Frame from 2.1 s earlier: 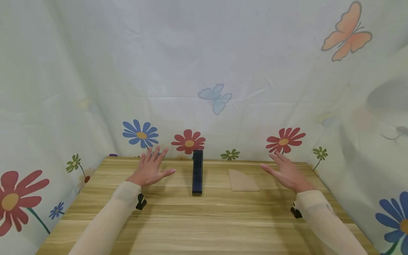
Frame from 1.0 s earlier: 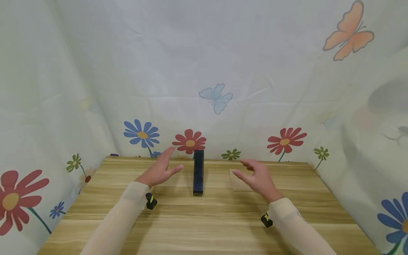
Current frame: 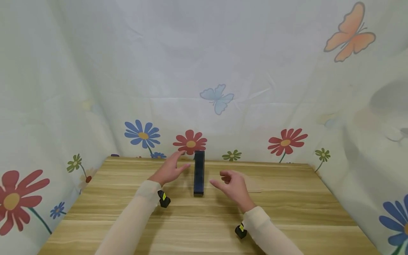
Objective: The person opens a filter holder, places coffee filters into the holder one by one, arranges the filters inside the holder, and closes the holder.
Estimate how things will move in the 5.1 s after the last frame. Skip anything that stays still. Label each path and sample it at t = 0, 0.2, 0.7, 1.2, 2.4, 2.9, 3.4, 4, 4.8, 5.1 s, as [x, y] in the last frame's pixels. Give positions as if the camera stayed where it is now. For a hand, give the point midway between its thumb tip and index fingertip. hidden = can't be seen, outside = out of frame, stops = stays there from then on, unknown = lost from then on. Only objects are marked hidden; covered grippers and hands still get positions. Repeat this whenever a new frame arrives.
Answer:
black filter holder with translucent lid: [199, 174] [199, 174] [199, 174] [199, 173] [200, 172] [200, 171] [199, 171] [203, 173] [208, 181] [209, 183]
left hand: [192, 157] [194, 157] [203, 155] [204, 154] [206, 158] [205, 157] [205, 158] [207, 158] [208, 168] [206, 172]
right hand: [218, 175] [213, 176] [205, 175] [204, 172] [201, 173] [202, 173] [202, 174] [204, 176] [211, 183] [213, 185]

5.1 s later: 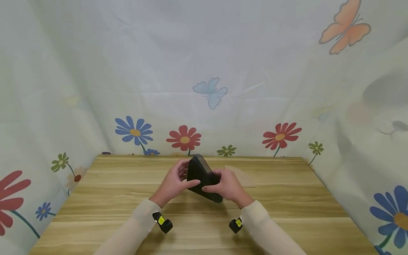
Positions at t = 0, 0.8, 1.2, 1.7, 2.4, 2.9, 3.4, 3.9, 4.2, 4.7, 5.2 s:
black filter holder with translucent lid: [203, 180] [204, 191] [202, 198] [201, 203] stops
left hand: [200, 169] [201, 189] [200, 196] [200, 201] stops
right hand: [207, 182] [209, 193] [207, 200] [206, 206] [205, 207] [205, 206] [200, 193] [189, 188] [189, 190] [195, 186] [211, 182]

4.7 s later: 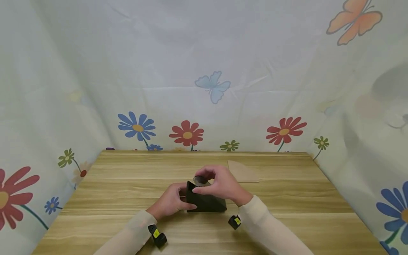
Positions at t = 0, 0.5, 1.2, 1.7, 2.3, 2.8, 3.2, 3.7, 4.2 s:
right hand: [198, 182] [213, 178] [232, 177] [242, 178] [248, 181] [251, 183] [252, 184] [252, 169] [242, 164]

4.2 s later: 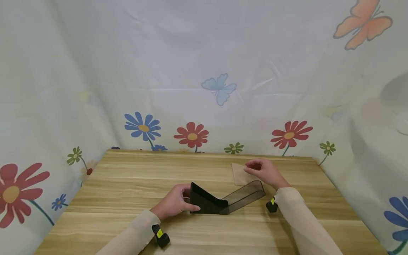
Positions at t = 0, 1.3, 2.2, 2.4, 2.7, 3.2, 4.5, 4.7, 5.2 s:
brown paper coffee filter: [243, 175] [242, 172] [240, 171] [239, 171] [239, 169] [241, 169] [246, 170] stops

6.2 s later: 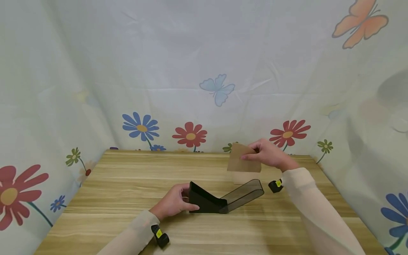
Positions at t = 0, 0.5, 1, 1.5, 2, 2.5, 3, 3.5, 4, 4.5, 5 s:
brown paper coffee filter: [243, 159] [237, 159] [228, 165] [222, 176] [218, 182] [216, 185] [215, 188] [213, 189] [212, 192] [210, 194] [208, 195]
right hand: [250, 159] [243, 158] [238, 164] [233, 172] [222, 179] [221, 182] [219, 184] [217, 187] [214, 190] [213, 192] [212, 194]

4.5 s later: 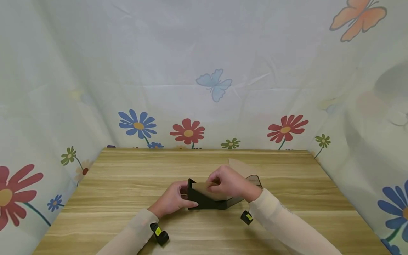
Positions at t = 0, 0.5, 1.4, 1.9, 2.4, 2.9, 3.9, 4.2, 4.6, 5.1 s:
right hand: [211, 189] [210, 191] [209, 194] [210, 196] [211, 196] [209, 197] [212, 185] [217, 177] [225, 163] [240, 154]

